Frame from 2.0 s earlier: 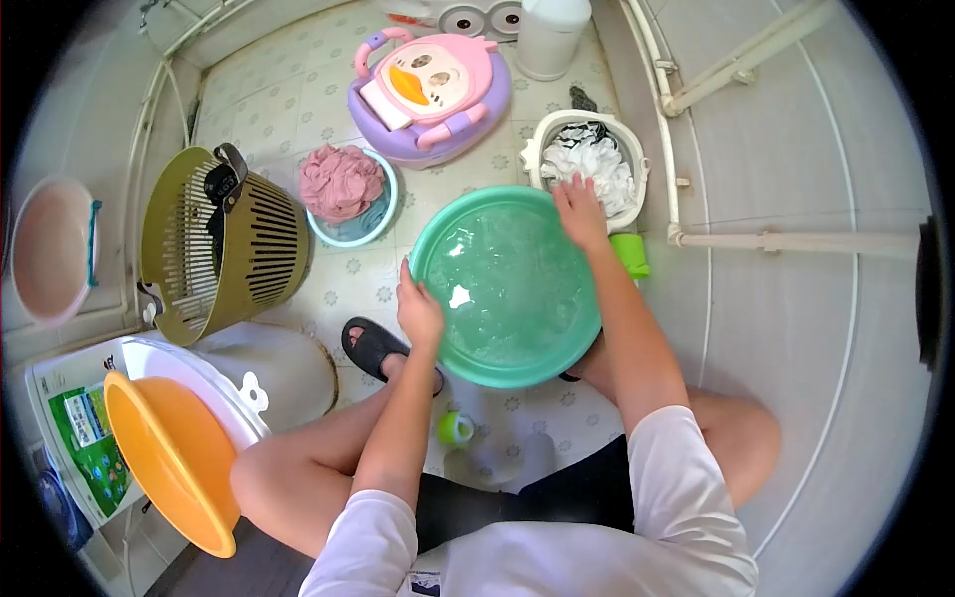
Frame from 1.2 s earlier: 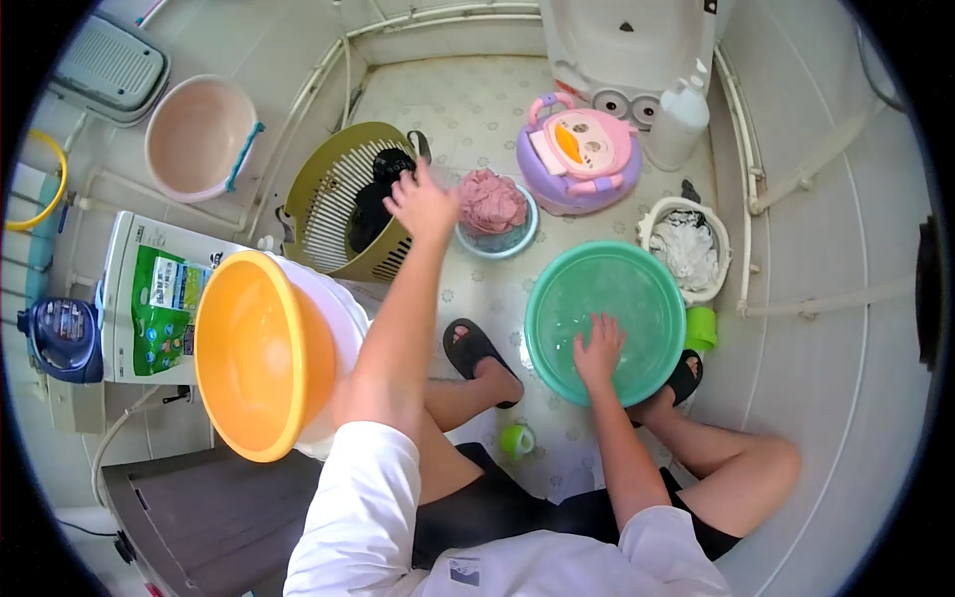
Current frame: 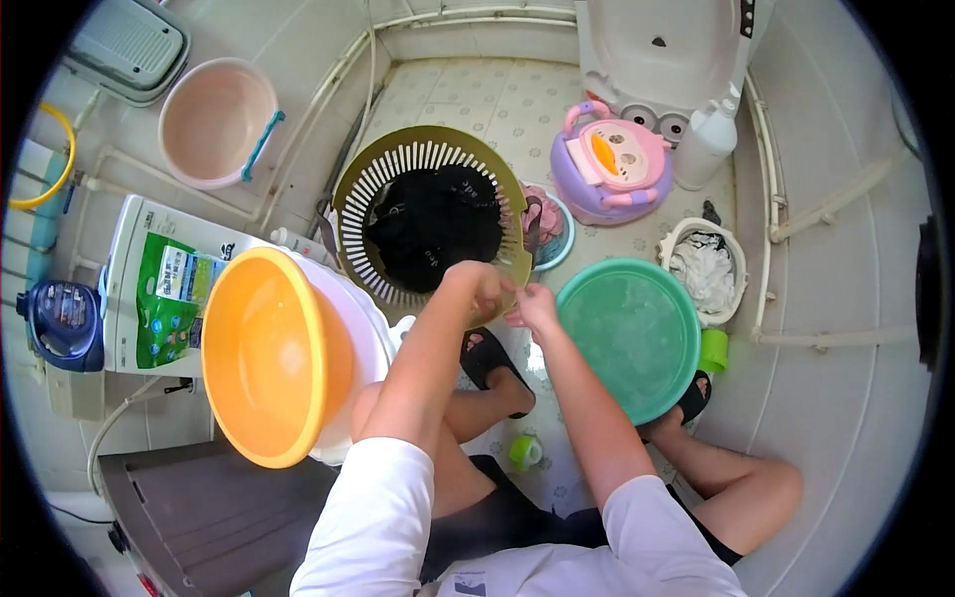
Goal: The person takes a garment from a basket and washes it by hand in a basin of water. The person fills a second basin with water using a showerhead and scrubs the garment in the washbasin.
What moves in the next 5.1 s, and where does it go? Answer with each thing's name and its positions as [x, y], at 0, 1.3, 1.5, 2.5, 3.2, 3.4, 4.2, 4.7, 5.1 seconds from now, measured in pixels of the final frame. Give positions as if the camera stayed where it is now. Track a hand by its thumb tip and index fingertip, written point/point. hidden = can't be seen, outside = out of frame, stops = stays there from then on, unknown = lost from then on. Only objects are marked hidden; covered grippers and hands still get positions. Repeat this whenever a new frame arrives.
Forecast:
olive green laundry basket: [431, 224] [432, 275] [399, 216] [404, 210] stops
black garment: [434, 224] [460, 184] [487, 211] [646, 296] [644, 356] [661, 364] [662, 364] [673, 363] [718, 382]
left hand: [498, 304]/[508, 299] [361, 130]/[394, 109] [386, 163]/[426, 140] [525, 201]/[561, 182] [636, 266]/[651, 274] [635, 305]/[626, 279] [645, 317]/[653, 288] [610, 260]/[610, 278] [644, 275]/[663, 282]
right hand: [514, 284]/[512, 285] [513, 285]/[521, 283] [511, 287]/[519, 284] [706, 288]/[698, 276] [647, 374]/[659, 360] [693, 347]/[694, 338] [669, 346]/[664, 325] [735, 329]/[752, 305] [774, 329]/[779, 319]

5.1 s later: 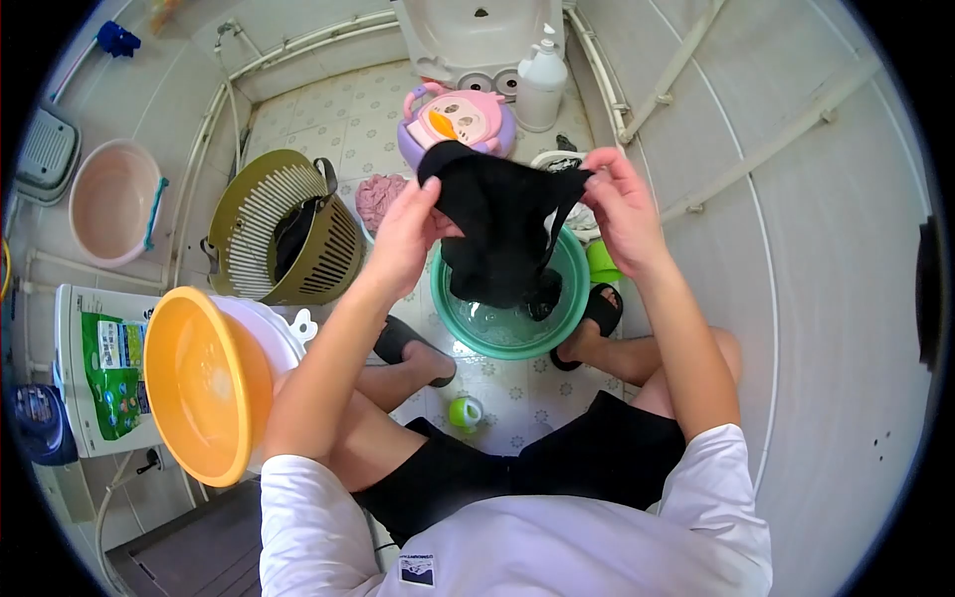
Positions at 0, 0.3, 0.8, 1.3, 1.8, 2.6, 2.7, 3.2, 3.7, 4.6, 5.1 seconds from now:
black garment: [500, 221] [509, 270] [495, 249] [502, 210] [500, 272] [511, 264] [511, 266] [512, 278] [510, 280] [512, 255] [504, 248]
left hand: [433, 182]/[459, 183] [493, 224]/[496, 234] [487, 228]/[494, 203] [457, 205]/[459, 170] [466, 266]/[473, 248] [498, 317]/[507, 273] [497, 315]/[506, 274] [492, 303]/[505, 276] [489, 292]/[501, 278] [507, 204]/[507, 197] [494, 206]/[491, 202]
right hand: [584, 181]/[583, 170] [527, 237]/[524, 229] [507, 268]/[506, 207] [553, 206]/[554, 164] [537, 295]/[518, 264] [522, 314]/[507, 254] [521, 312]/[508, 254] [517, 298]/[508, 270] [510, 310]/[515, 266] [496, 253]/[506, 225] [506, 260]/[515, 234]

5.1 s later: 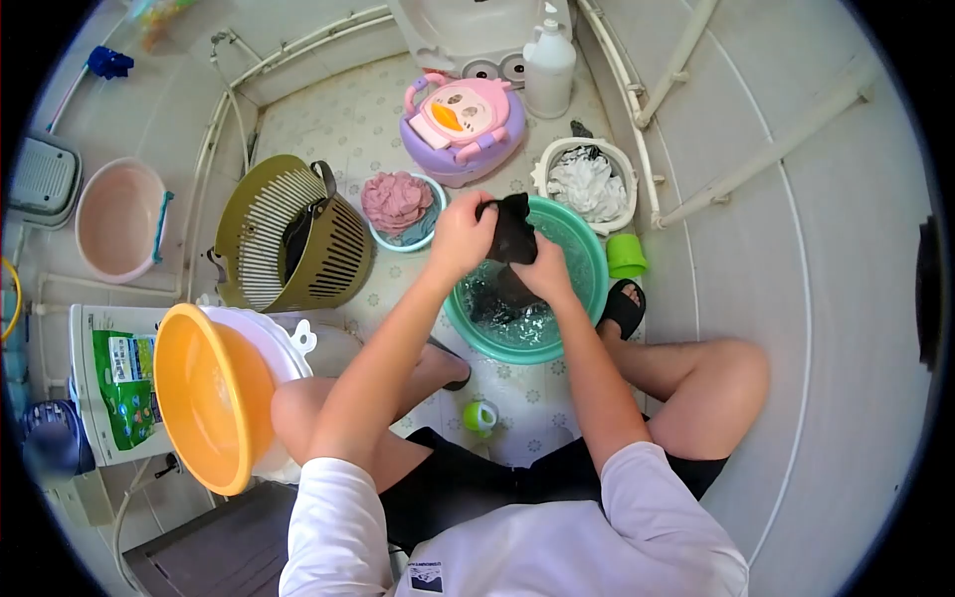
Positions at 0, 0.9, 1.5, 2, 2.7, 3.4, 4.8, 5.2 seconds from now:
black garment: [507, 251] [523, 289] [521, 284] [516, 271] [519, 258] [537, 273] [513, 272] [514, 274]
left hand: [491, 206]/[489, 202] [504, 301]/[505, 279] [500, 248]/[503, 247] [502, 222]/[499, 217] [563, 283]/[549, 290] [537, 245]/[527, 256] [498, 248]/[491, 233] [495, 251]/[499, 251]
right hand: [512, 263]/[522, 233] [520, 307]/[521, 283] [525, 280]/[535, 273] [534, 241]/[525, 250] [547, 256]/[534, 266] [523, 260]/[510, 260] [523, 268]/[527, 256] [526, 275]/[526, 256]

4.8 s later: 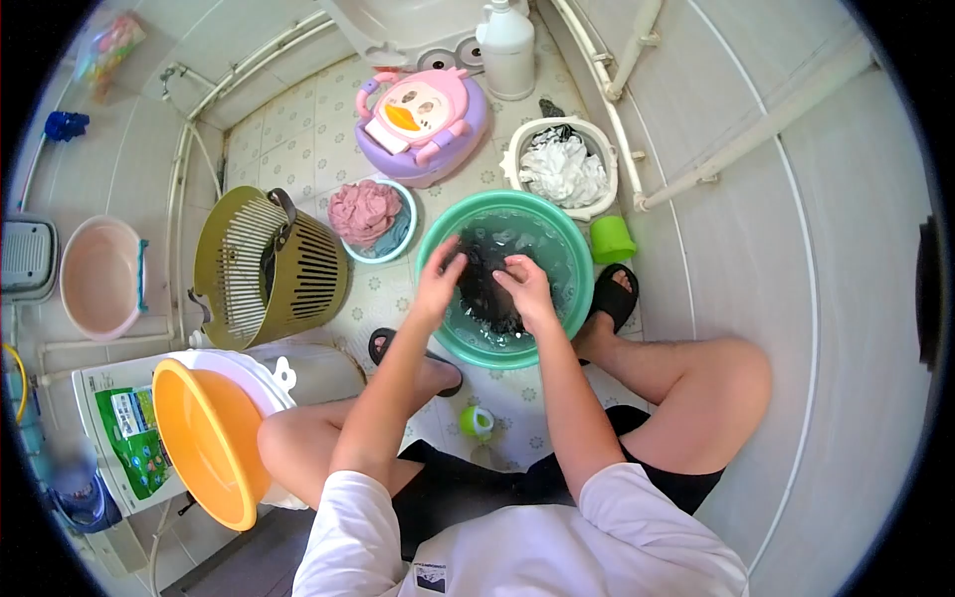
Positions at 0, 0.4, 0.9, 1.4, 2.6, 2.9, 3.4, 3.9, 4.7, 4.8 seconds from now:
black garment: [485, 279] [486, 282] [494, 286] [503, 293] [496, 288] [494, 252] [484, 267] [494, 287] [497, 258] [501, 289]
left hand: [465, 257]/[458, 239] [464, 260]/[469, 257] [478, 248]/[485, 255] [524, 258]/[503, 264] [503, 251]/[488, 265] [517, 265]/[500, 278] [462, 246]/[468, 245] [465, 284]/[492, 268] [522, 259]/[507, 273] [501, 244]/[491, 264]
right hand: [495, 274]/[499, 260] [499, 281]/[497, 261] [514, 268]/[510, 264] [525, 257]/[502, 256] [505, 263]/[485, 262] [515, 262]/[497, 266] [489, 279]/[475, 256] [506, 271]/[511, 254] [522, 260]/[504, 258] [518, 261]/[500, 262]

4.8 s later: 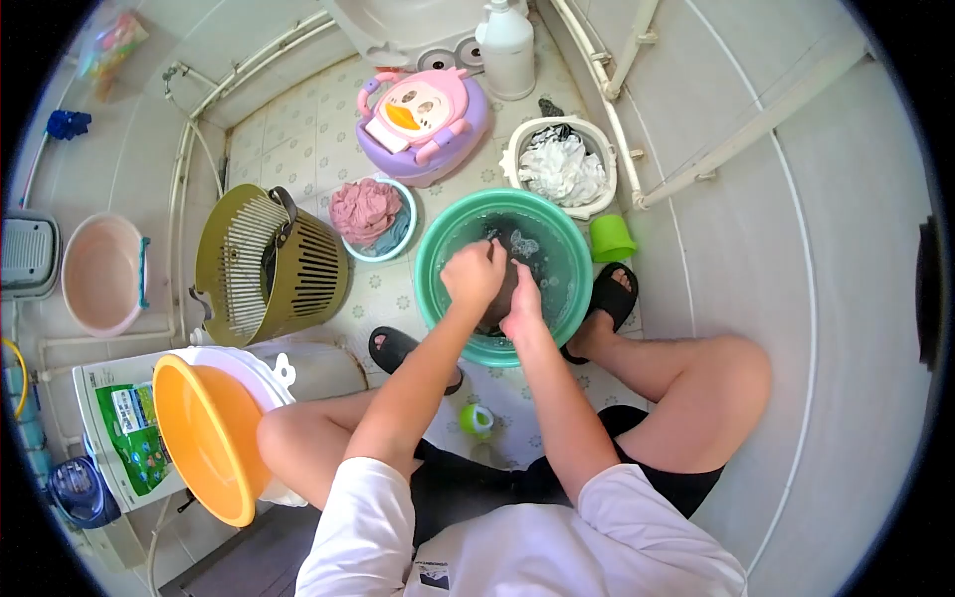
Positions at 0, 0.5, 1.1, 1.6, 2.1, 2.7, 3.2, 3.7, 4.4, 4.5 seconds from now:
black garment: [500, 287] [487, 288] [489, 267] [476, 252] [498, 265] [515, 262] [505, 270] [511, 279] [517, 290] [514, 274]
left hand: [499, 241]/[489, 261] [471, 241]/[470, 253] [473, 211]/[479, 216] [436, 202]/[439, 215] [474, 290]/[450, 269] [483, 306]/[488, 273] [472, 270]/[467, 268] [547, 316]/[537, 293] [520, 251]/[509, 263] [546, 285]/[535, 280]
right hand: [517, 259]/[499, 259] [507, 252]/[492, 253] [519, 241]/[519, 209] [511, 247]/[526, 258] [538, 272]/[543, 245] [506, 294]/[508, 272] [528, 259]/[531, 262] [544, 256]/[528, 269] [518, 264]/[502, 270] [527, 268]/[511, 269]

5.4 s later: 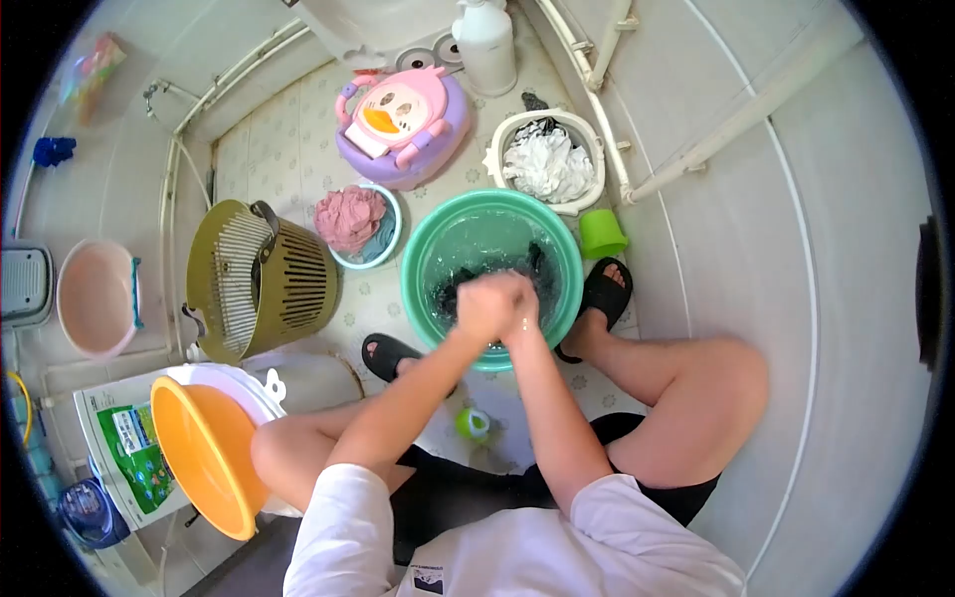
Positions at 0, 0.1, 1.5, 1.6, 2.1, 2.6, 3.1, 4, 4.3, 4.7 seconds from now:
black garment: [492, 278] [498, 295] [492, 283] [497, 297] [494, 303] [478, 303] [492, 287] [488, 291] [492, 293] [496, 301]
left hand: [525, 282]/[512, 287] [502, 256]/[492, 267] [536, 310]/[528, 308] [497, 259]/[491, 265] [499, 257]/[491, 267] [442, 252]/[431, 265] [471, 300]/[475, 278] [471, 274]/[455, 273] [485, 264]/[470, 275] [488, 246]/[482, 268]
right hand: [513, 275]/[501, 268] [505, 269]/[488, 269] [513, 287]/[501, 278] [506, 277]/[492, 277] [506, 271]/[492, 274] [494, 267]/[488, 279] [512, 295]/[518, 276] [512, 272]/[514, 274] [523, 249]/[513, 257] [498, 267]/[482, 270]

